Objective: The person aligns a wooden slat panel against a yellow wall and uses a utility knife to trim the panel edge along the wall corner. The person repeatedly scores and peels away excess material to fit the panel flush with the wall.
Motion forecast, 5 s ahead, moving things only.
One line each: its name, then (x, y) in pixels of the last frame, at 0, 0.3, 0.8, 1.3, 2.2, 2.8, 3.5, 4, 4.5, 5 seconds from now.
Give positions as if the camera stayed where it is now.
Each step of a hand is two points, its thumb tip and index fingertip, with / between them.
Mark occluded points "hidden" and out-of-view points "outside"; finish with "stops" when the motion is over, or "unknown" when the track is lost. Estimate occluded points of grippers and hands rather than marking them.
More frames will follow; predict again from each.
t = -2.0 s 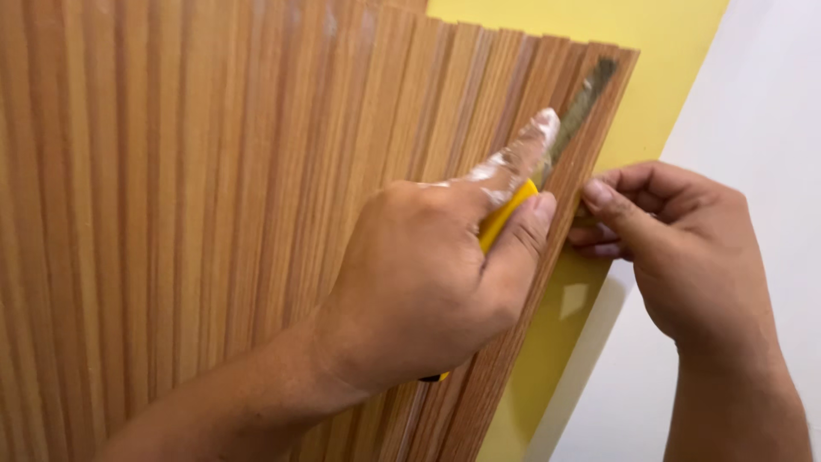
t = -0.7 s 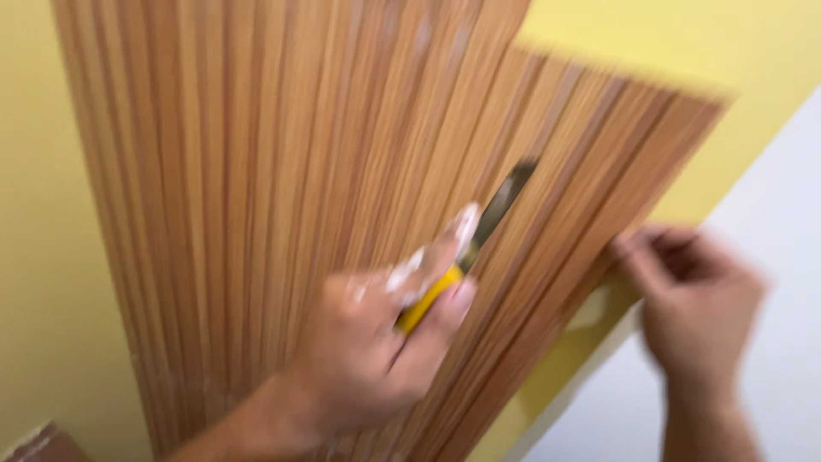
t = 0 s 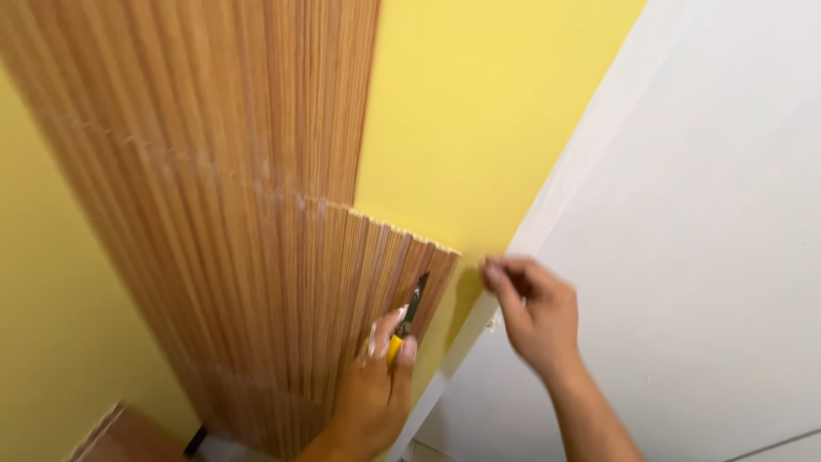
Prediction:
yellow utility knife: (402, 334) (431, 309) (445, 298) (454, 289) (453, 306) (457, 301) (460, 300) (452, 299) (454, 289) (448, 293)
left hand: (408, 345)/(399, 317) (435, 322)/(428, 321) (447, 315)/(431, 301) (446, 306)/(443, 325) (451, 329)/(445, 322) (450, 322)/(446, 314) (457, 325)/(446, 310) (448, 322)/(436, 332) (424, 315)/(428, 296) (425, 331)/(433, 299)
right hand: (493, 273)/(491, 267) (481, 253)/(484, 243) (475, 259)/(471, 245) (477, 253)/(476, 237) (490, 264)/(491, 242) (485, 264)/(485, 243) (486, 267)/(483, 249) (490, 270)/(483, 250) (490, 293)/(518, 279) (481, 293)/(495, 284)

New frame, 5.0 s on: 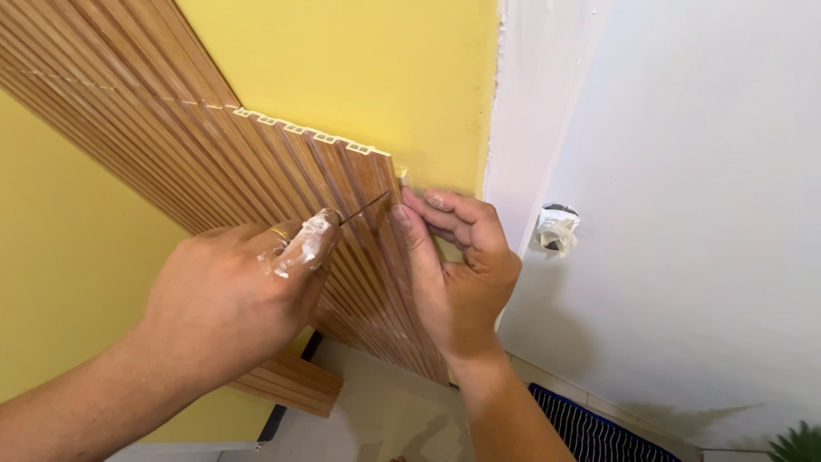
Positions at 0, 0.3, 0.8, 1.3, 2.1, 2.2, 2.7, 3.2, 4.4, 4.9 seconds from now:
yellow utility knife: (351, 216) (341, 220) (330, 218) (295, 228) (222, 360) (226, 372) (242, 328) (263, 330) (302, 343) (315, 248)
left hand: (311, 275)/(319, 226) (306, 270)/(305, 246) (297, 260)/(282, 257) (270, 264)/(269, 229) (238, 297)/(274, 294) (249, 304)/(288, 301) (254, 276)/(293, 272) (267, 279)/(299, 280) (313, 294)/(335, 298) (309, 266)/(318, 259)
right hand: (406, 211)/(431, 194) (402, 214)/(427, 196) (399, 223)/(418, 206) (388, 223)/(407, 207) (381, 224)/(398, 209) (381, 222)/(399, 210) (377, 236)/(393, 220) (376, 235)/(390, 215) (384, 271)/(394, 258) (367, 211)/(383, 197)

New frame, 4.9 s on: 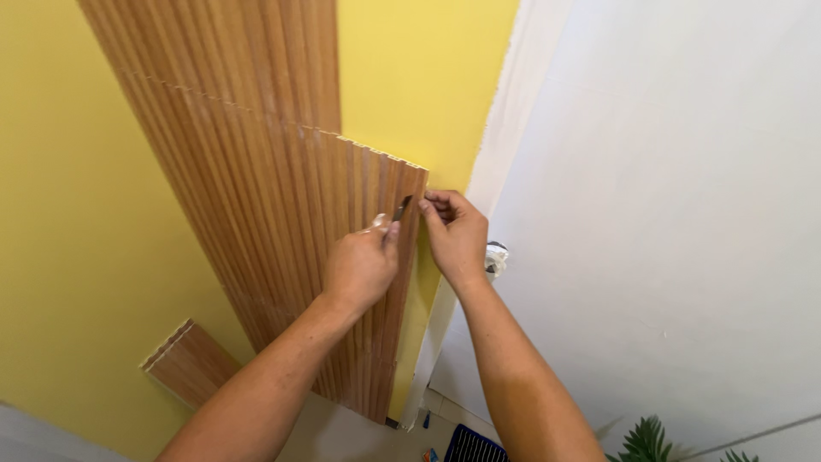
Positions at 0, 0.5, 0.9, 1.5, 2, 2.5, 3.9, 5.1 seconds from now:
yellow utility knife: (396, 217) (411, 209) (418, 208) stops
left hand: (397, 223)/(391, 227) (402, 216)/(397, 222) (407, 221)/(409, 227) (415, 227)/(414, 241) (414, 222)/(412, 244) (410, 225)/(412, 226) (414, 221)/(413, 232) (411, 218)/(410, 227)
right hand: (423, 202)/(428, 198) (429, 200)/(432, 198) (434, 196)/(437, 194) (431, 172)/(439, 174) (428, 173)/(436, 176) (427, 173)/(436, 176) (427, 171)/(435, 174) (430, 169)/(433, 167)

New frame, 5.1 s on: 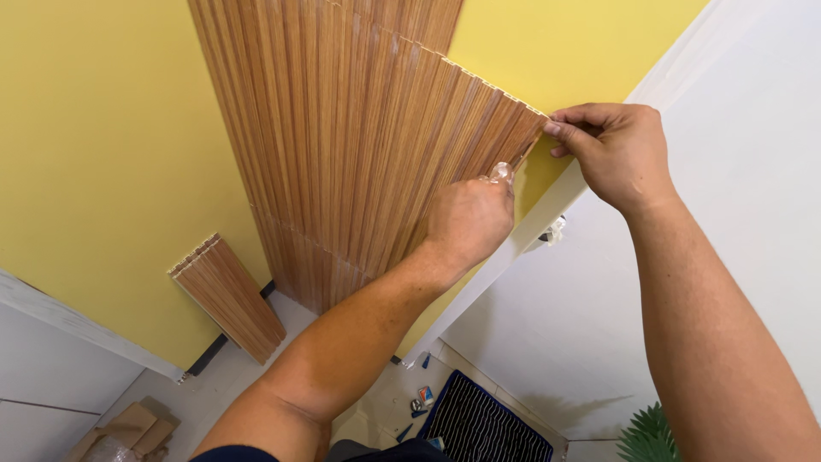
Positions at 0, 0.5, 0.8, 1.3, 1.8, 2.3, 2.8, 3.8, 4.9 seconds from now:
yellow utility knife: (516, 164) (513, 166) (513, 164) (512, 162) (512, 165) (511, 167) (511, 168) (508, 173) (500, 187)
left hand: (508, 180)/(499, 189) (505, 184)/(495, 194) (505, 185)/(495, 191) (505, 181)/(495, 186) (505, 182)/(495, 192) (505, 183)/(497, 192) (505, 182)/(496, 195) (506, 187)/(495, 191) (497, 199)/(489, 202)

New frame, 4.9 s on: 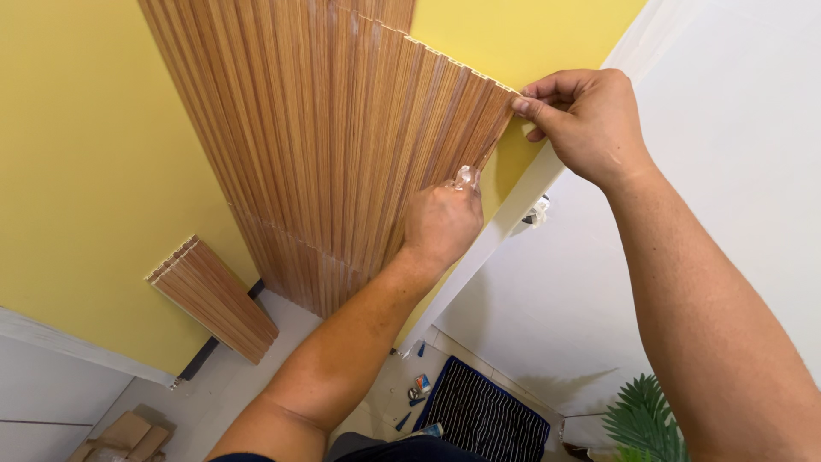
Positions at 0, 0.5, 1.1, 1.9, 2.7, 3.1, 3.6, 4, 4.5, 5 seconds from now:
yellow utility knife: (478, 169) (478, 172) (474, 178) (467, 189) (463, 196) (461, 200) (463, 203) (465, 206) stops
left hand: (476, 182)/(468, 185) (475, 184)/(467, 189) (469, 194)/(464, 191) (462, 204)/(458, 196) (460, 211)/(454, 204) (456, 214)/(454, 206) (438, 235)/(432, 246) (444, 240)/(434, 250) (467, 226)/(457, 235) (467, 225)/(456, 236)
right hand: (517, 100)/(521, 104) (516, 99)/(519, 103) (518, 96)/(521, 101) (516, 96)/(518, 100) (517, 93)/(520, 96) (514, 93)/(518, 98) (488, 108)/(490, 105) (509, 138)/(500, 126) (512, 146)/(523, 129) (507, 170)/(527, 148)

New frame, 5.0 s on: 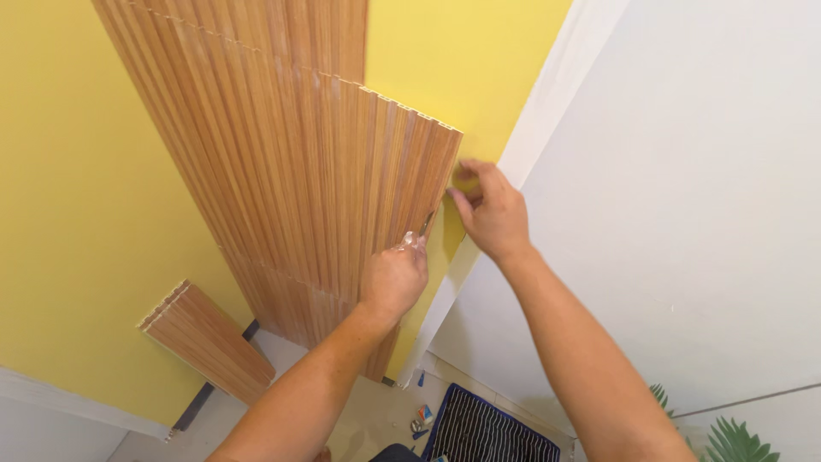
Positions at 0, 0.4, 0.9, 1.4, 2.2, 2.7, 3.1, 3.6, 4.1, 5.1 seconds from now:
right hand: (452, 191)/(466, 170) (445, 216)/(450, 211) (441, 218)/(446, 217) (439, 223)/(444, 221) (439, 224)/(444, 223) (438, 224)/(444, 223) (438, 224)/(444, 223) (433, 222)/(437, 221) (431, 221)/(438, 214) (436, 230)/(437, 229)

